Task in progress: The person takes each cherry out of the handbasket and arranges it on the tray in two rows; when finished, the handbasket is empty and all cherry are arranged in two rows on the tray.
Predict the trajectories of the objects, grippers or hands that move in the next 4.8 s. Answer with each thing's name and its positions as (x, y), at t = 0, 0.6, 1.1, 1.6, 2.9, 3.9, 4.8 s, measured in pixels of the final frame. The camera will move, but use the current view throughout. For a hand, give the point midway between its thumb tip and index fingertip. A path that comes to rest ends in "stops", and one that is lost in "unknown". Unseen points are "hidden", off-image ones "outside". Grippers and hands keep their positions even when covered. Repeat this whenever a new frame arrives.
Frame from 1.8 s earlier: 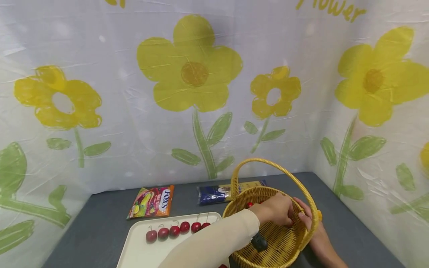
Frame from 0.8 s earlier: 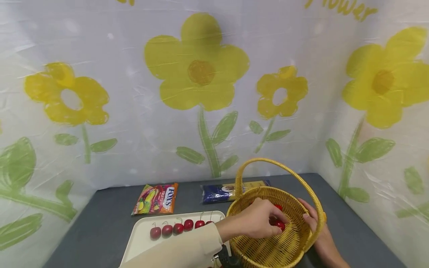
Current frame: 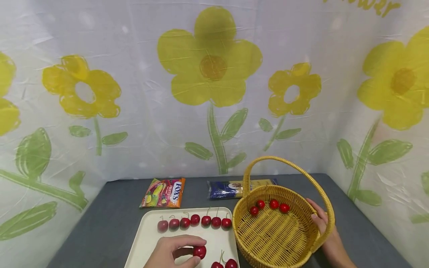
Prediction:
red cherry: (200, 252) (199, 265) (206, 266) hidden (204, 266) hidden hidden
left hand: (199, 247) (198, 261) (204, 262) (205, 263) (203, 260) (251, 214) (249, 211)

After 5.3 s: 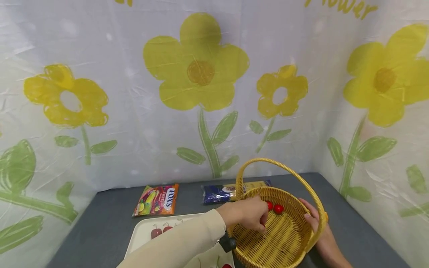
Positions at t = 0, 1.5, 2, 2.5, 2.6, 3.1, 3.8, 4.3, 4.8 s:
red cherry: hidden (242, 224) (192, 236) (165, 259) (167, 261) outside hidden hidden hidden
left hand: (255, 229) (243, 224) (193, 231) (165, 253) (166, 256) (179, 266) outside stops

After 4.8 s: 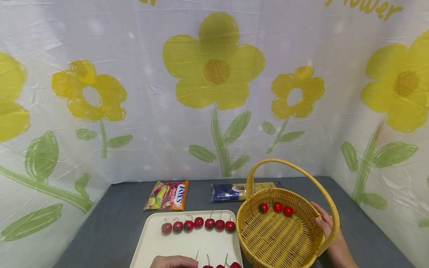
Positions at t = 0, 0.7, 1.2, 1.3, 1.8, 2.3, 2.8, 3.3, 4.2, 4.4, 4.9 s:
red cherry: (264, 208) (264, 208) (264, 208) (264, 208) (264, 208) (264, 208) hidden hidden (271, 218) (273, 223) (256, 225)
left hand: (192, 266) (193, 266) (190, 265) (188, 263) (177, 241) (220, 217) (275, 207) (267, 206) (263, 217) (272, 223) (252, 223)

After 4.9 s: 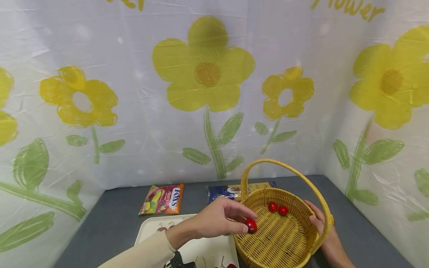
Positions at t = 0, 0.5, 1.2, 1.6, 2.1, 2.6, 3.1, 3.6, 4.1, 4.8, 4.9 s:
red cherry: (251, 226) (200, 239) (169, 267) outside outside outside outside outside outside stops
left hand: (246, 223) (198, 233) (165, 263) outside outside outside outside outside outside (193, 240) (207, 235)

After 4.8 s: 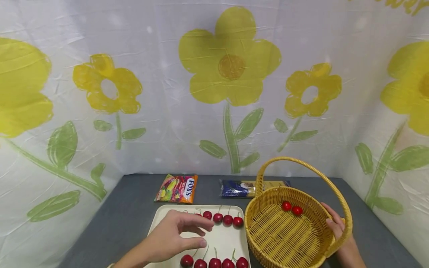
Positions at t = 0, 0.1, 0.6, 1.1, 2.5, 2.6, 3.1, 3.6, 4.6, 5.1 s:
red cherry: (286, 205) (286, 205) (286, 205) hidden (284, 226) (274, 227) (206, 238) (173, 249) (175, 260) (177, 262)
left hand: (206, 230) (221, 228) (287, 215) (297, 209) (280, 225) (271, 227) (205, 234) (173, 243) (175, 256) (176, 259)

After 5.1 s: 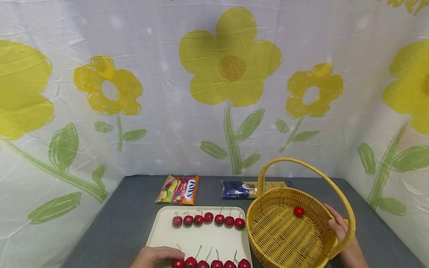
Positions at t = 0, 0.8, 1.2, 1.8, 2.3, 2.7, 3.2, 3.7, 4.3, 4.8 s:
red cherry: (299, 211) (299, 211) (299, 211) (299, 211) (299, 211) (299, 211) (299, 211) (298, 217) (298, 225) (283, 229)
left hand: (178, 261) (178, 261) (178, 260) (180, 235) (245, 214) (281, 213) (296, 216) (294, 219) (293, 227) (282, 231)

